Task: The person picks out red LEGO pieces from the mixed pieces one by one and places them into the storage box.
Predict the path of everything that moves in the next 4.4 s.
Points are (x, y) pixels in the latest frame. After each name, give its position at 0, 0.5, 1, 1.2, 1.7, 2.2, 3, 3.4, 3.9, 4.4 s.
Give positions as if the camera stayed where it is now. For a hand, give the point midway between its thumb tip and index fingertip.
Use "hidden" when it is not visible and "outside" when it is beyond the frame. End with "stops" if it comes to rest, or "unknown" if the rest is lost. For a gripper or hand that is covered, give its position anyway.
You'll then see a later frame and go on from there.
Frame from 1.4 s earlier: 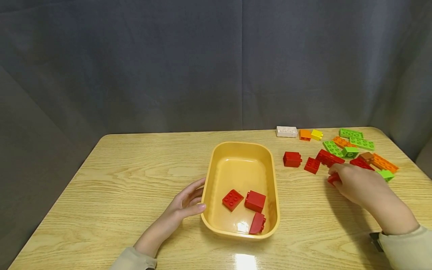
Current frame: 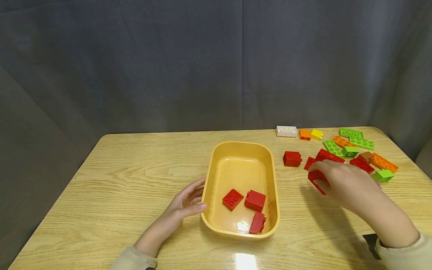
red rectangular LEGO brick: (316, 180) (306, 174) (296, 175) (292, 176) (285, 179) (274, 184) (262, 190) (262, 190) (261, 187) (250, 175)
right hand: (308, 176) (298, 173) (290, 174) (283, 173) (279, 175) (271, 183) (261, 192) (262, 192) (260, 191) (259, 196)

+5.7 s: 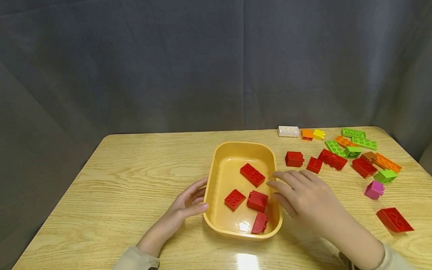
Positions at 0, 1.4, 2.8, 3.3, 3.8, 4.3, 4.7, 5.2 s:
red oblong LEGO brick: (396, 220) hidden (389, 219) (387, 219) (373, 207) (342, 198) (319, 193) (303, 185)
right hand: (268, 185) (324, 199) (375, 211) (374, 212) (360, 203) (324, 196) (305, 192) (295, 187)

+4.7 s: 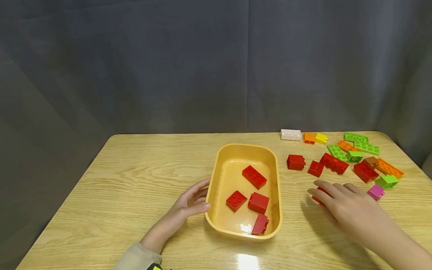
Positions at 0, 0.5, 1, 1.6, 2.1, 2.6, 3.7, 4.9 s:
red oblong LEGO brick: (319, 196) (304, 188) (294, 181) (278, 167) (264, 164) (256, 165) stops
right hand: (305, 194) (295, 189) (285, 179) (269, 165) (258, 162) (251, 163) (262, 161) (297, 160)

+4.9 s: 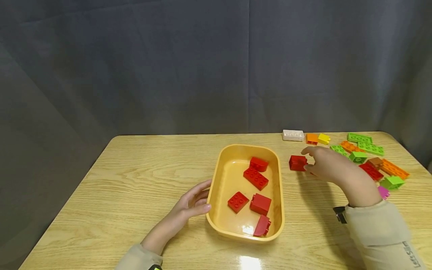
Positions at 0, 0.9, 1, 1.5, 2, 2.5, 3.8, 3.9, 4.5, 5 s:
small square red LEGO brick: hidden (315, 166) (315, 166) (314, 168) (314, 168) (314, 168) (294, 163) (292, 165) (281, 169) (271, 173)
right hand: (299, 160) (306, 164) (306, 164) (307, 167) (307, 167) (306, 165) (285, 165) (283, 165) (273, 168) (264, 172)

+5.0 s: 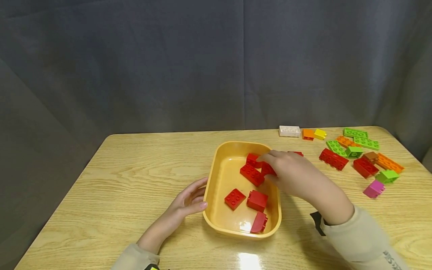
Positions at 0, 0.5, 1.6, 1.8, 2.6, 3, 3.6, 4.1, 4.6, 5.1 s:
small square red LEGO brick: (268, 170) (262, 173) (260, 175) (261, 185) stops
tall red LEGO block: (298, 154) (298, 154) (298, 154) (298, 154) (298, 154) (298, 154) (298, 154) (293, 157) stops
right hand: (260, 169) (256, 173) (258, 173) (257, 172) (266, 163) (274, 158) (280, 156) (284, 158) (286, 159) (282, 159)

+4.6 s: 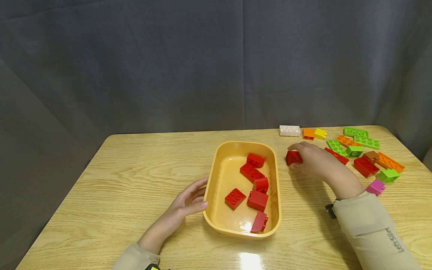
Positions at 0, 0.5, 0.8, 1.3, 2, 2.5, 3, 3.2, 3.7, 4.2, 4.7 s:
tall red LEGO block: (294, 157) (292, 160) (292, 160) (292, 162) (292, 164) (290, 162) (286, 159) (285, 157) (287, 155) (284, 154) (274, 152)
right hand: (287, 158) (283, 159) (283, 159) (285, 161) (287, 163) (285, 162) (281, 159) (280, 158) (281, 156) (279, 154) (270, 153)

